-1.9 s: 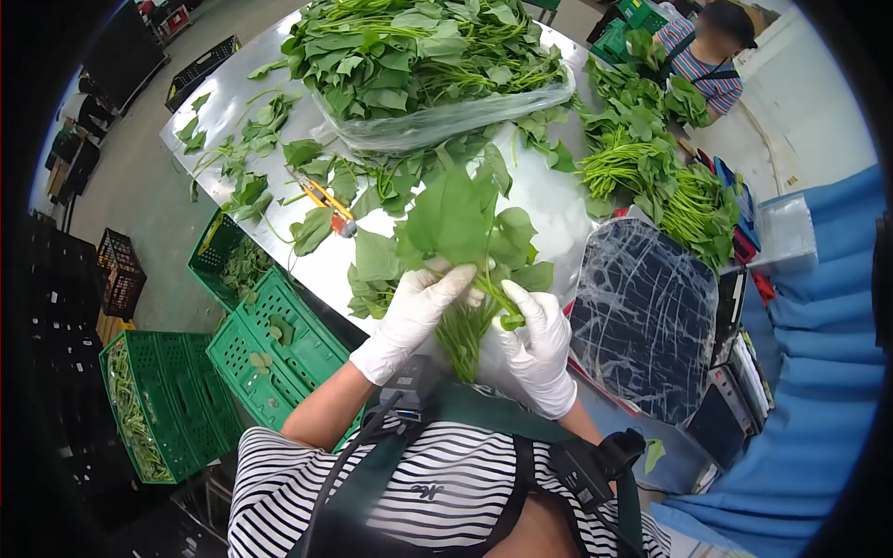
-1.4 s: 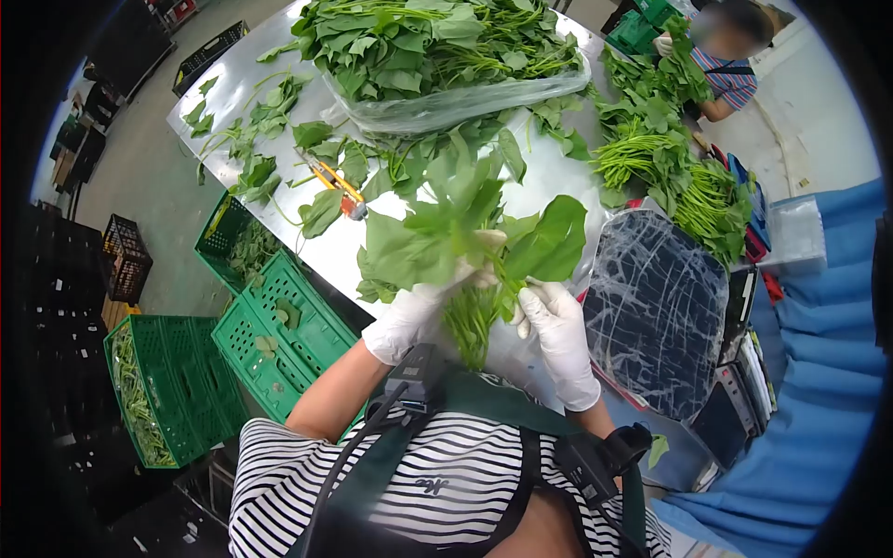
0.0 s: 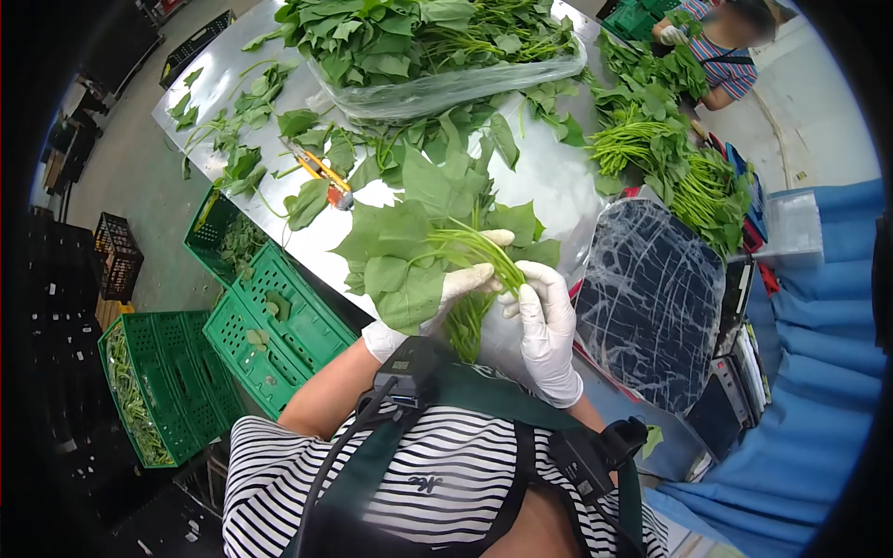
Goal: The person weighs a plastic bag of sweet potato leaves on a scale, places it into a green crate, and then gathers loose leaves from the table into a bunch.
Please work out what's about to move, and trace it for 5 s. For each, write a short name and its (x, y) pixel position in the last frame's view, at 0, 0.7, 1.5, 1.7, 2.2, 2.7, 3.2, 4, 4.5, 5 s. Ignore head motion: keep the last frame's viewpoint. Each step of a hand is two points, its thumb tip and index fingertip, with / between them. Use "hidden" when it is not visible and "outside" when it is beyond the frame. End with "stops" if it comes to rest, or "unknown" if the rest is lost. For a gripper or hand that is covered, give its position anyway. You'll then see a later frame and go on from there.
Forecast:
bunch of sweet potato leaves: (426, 251) (425, 253) (324, 201) (352, 218) (340, 233) (367, 220) (330, 228) (376, 225) (397, 236) (347, 245)
left hand: (491, 268)/(506, 239) (483, 261)/(493, 246) (357, 203)/(368, 200) (399, 220)/(415, 219) (396, 244)/(406, 221) (409, 247)/(419, 230) (372, 250)/(384, 237) (392, 276)/(413, 229) (448, 279)/(479, 278) (360, 243)/(386, 233)
right hand: (522, 292)/(521, 266) (512, 289)/(516, 275) (663, 251)/(651, 257) (506, 129)/(514, 109) (425, 259)/(436, 247) (463, 238)/(459, 236) (560, 102)/(546, 85) (436, 293)/(437, 297) (436, 301)/(430, 297) (477, 288)/(490, 290)

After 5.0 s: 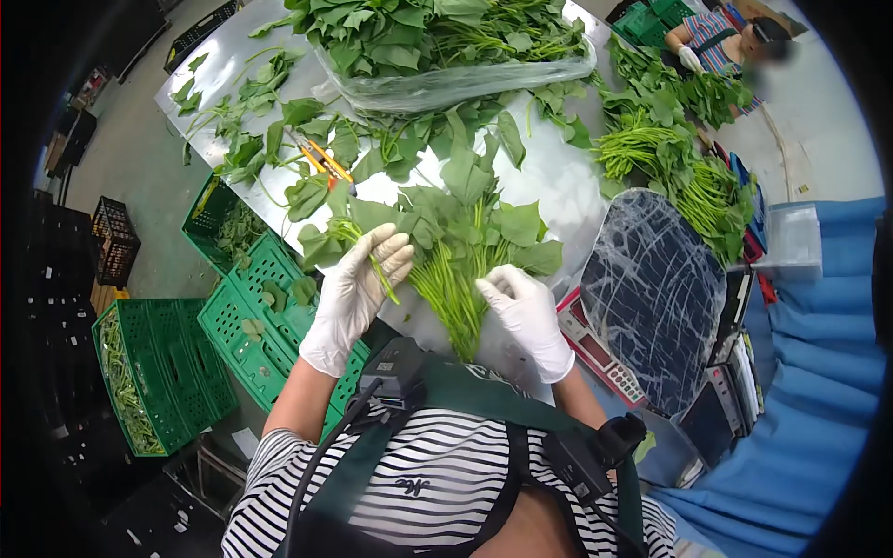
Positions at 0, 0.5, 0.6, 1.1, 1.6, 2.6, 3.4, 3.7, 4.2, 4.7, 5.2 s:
bunch of sweet potato leaves: (349, 237) (297, 213) (311, 213) (294, 211) (360, 215) (280, 198) (320, 189) (324, 197) (311, 191) (303, 193) (262, 195)
left hand: (363, 236)/(389, 227) (311, 232)/(329, 213) (317, 228)/(333, 219) (313, 222)/(331, 236) (398, 252)/(408, 269) (304, 193)/(318, 184) (379, 224)/(397, 211) (374, 219)/(391, 210) (367, 219)/(380, 211) (347, 209)/(367, 205) (303, 203)/(321, 196)
right hand: (480, 287)/(492, 290) (450, 319)/(470, 313) (455, 316)/(471, 313) (440, 309)/(450, 301) (498, 250)/(496, 246) (599, 231)/(586, 266) (394, 239)/(401, 223) (418, 225)/(416, 225) (397, 264)/(402, 216) (455, 222)/(441, 226) (475, 210)/(476, 202)

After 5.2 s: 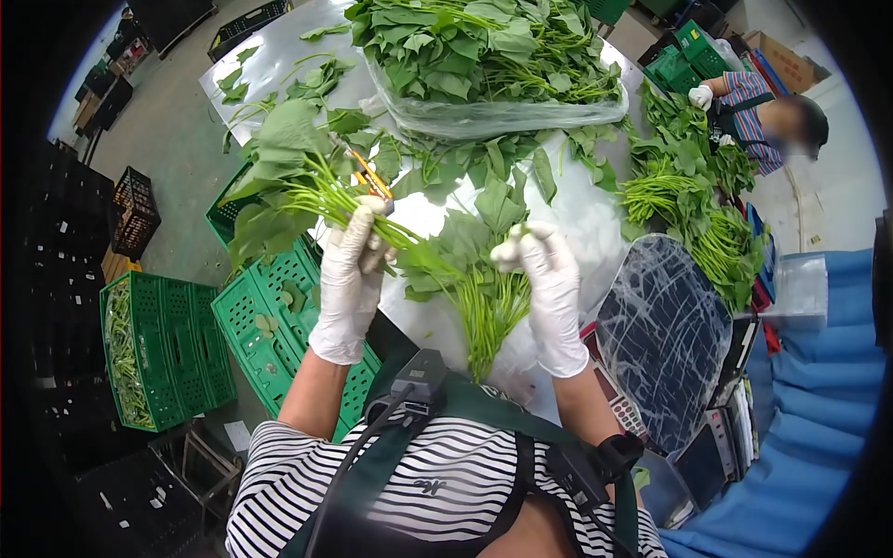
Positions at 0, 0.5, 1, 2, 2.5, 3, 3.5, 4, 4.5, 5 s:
bunch of sweet potato leaves: (321, 195) (344, 199) (317, 202) (387, 201) (416, 190) (416, 192) (355, 182) (453, 211) (462, 219) (468, 218)
left hand: (360, 211)/(376, 207) (386, 216)/(401, 213) (341, 215)/(363, 214) (433, 246)/(456, 238) (462, 267)/(479, 266) (456, 271)/(471, 279) (410, 237)/(431, 244) (464, 288)/(477, 265) (468, 295)/(466, 263) (455, 278)/(473, 292)
right hand: (517, 240)/(517, 233) (461, 271)/(478, 261) (650, 222)/(636, 228) (469, 284)/(468, 291) (472, 293)/(464, 315) (461, 323)/(464, 336) (451, 342)/(460, 336) (457, 274)/(475, 267) (464, 272)/(476, 265) (474, 290)/(482, 275)

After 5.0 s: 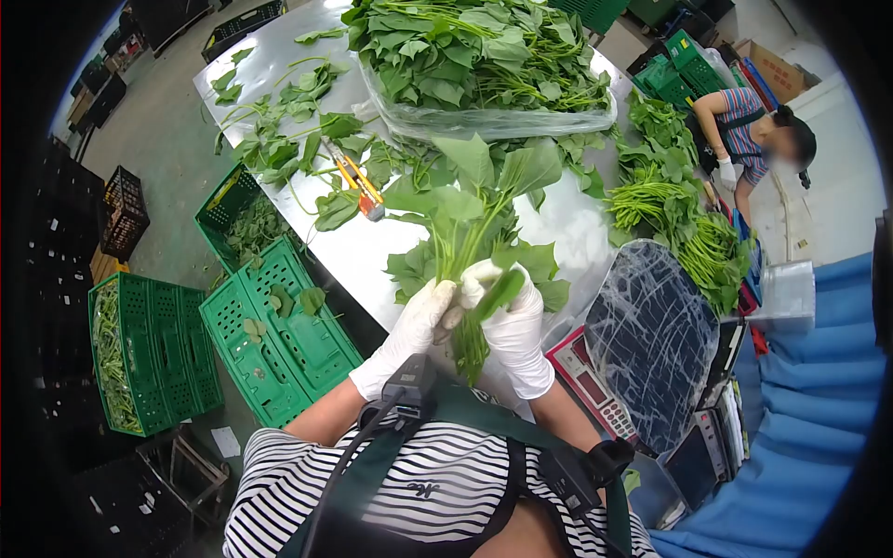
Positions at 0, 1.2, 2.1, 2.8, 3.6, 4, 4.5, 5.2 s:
bunch of sweet potato leaves: (460, 223) (299, 224) (378, 228) (389, 217) (420, 222) (435, 234) (446, 231) (451, 234)
left hand: (448, 281)/(465, 295) (342, 257)/(357, 253) (407, 276)/(422, 277) (429, 279)/(441, 283) (435, 284)/(464, 272) (460, 308)/(473, 309) (473, 318)/(468, 303) (456, 299)/(466, 319)
right hand: (465, 293)/(474, 279) (480, 282)/(495, 286) (542, 298)/(532, 305) (538, 293)/(552, 285) (441, 337)/(456, 287) (497, 282)/(514, 272) (470, 283)/(491, 278) (475, 289)/(490, 284)

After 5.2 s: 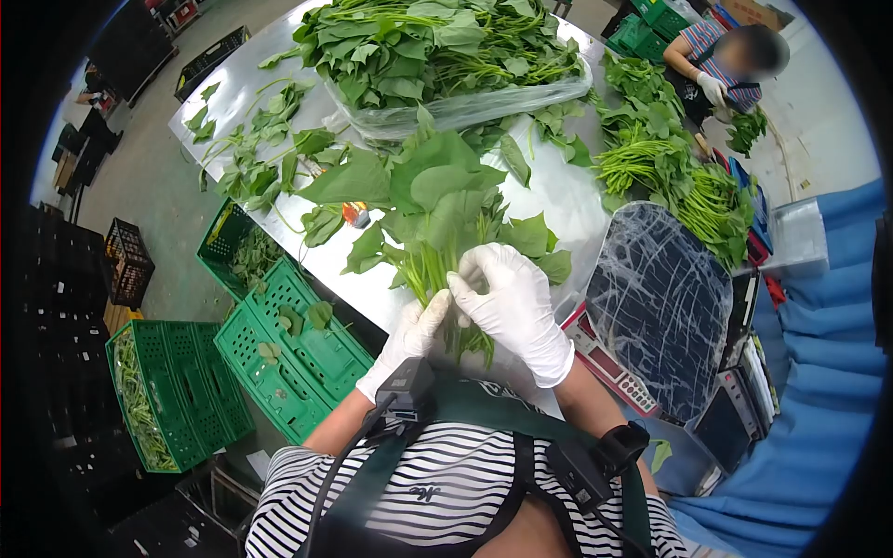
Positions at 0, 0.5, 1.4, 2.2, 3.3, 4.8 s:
bunch of sweet potato leaves: (426, 230) (438, 234) (405, 231) (409, 221) (395, 225) (412, 227)
left hand: (442, 293)/(458, 312) (446, 295)/(474, 317) (447, 287)/(457, 287) (448, 284)/(447, 270) (434, 295)/(439, 276) (436, 277)/(457, 278)
right hand: (456, 282)/(471, 274) (460, 265)/(479, 265) (465, 269)/(476, 276) (456, 274)/(466, 278) (432, 297)/(443, 286) (492, 254)/(486, 244)

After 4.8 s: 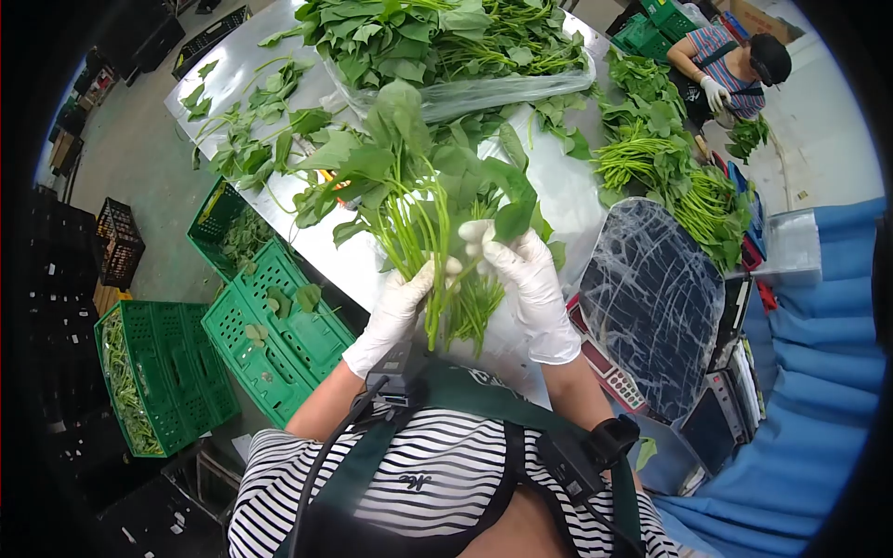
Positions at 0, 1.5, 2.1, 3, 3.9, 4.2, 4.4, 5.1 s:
bunch of sweet potato leaves: (407, 209) (311, 217) (367, 217) (403, 224) (420, 222) (426, 219) (428, 220) (419, 216)
left hand: (429, 262)/(451, 263) (356, 258)/(379, 258) (395, 274)/(406, 279) (429, 278)/(440, 282) (448, 267)/(456, 272) (459, 276)/(464, 276) (455, 276)/(459, 277) (440, 261)/(452, 262)
right hand: (489, 241)/(483, 230) (383, 285)/(404, 277) (458, 305)/(473, 305) (519, 282)/(517, 270) (472, 264)/(465, 251) (464, 266)/(460, 254) (471, 267)/(476, 245) (472, 282)/(476, 277)

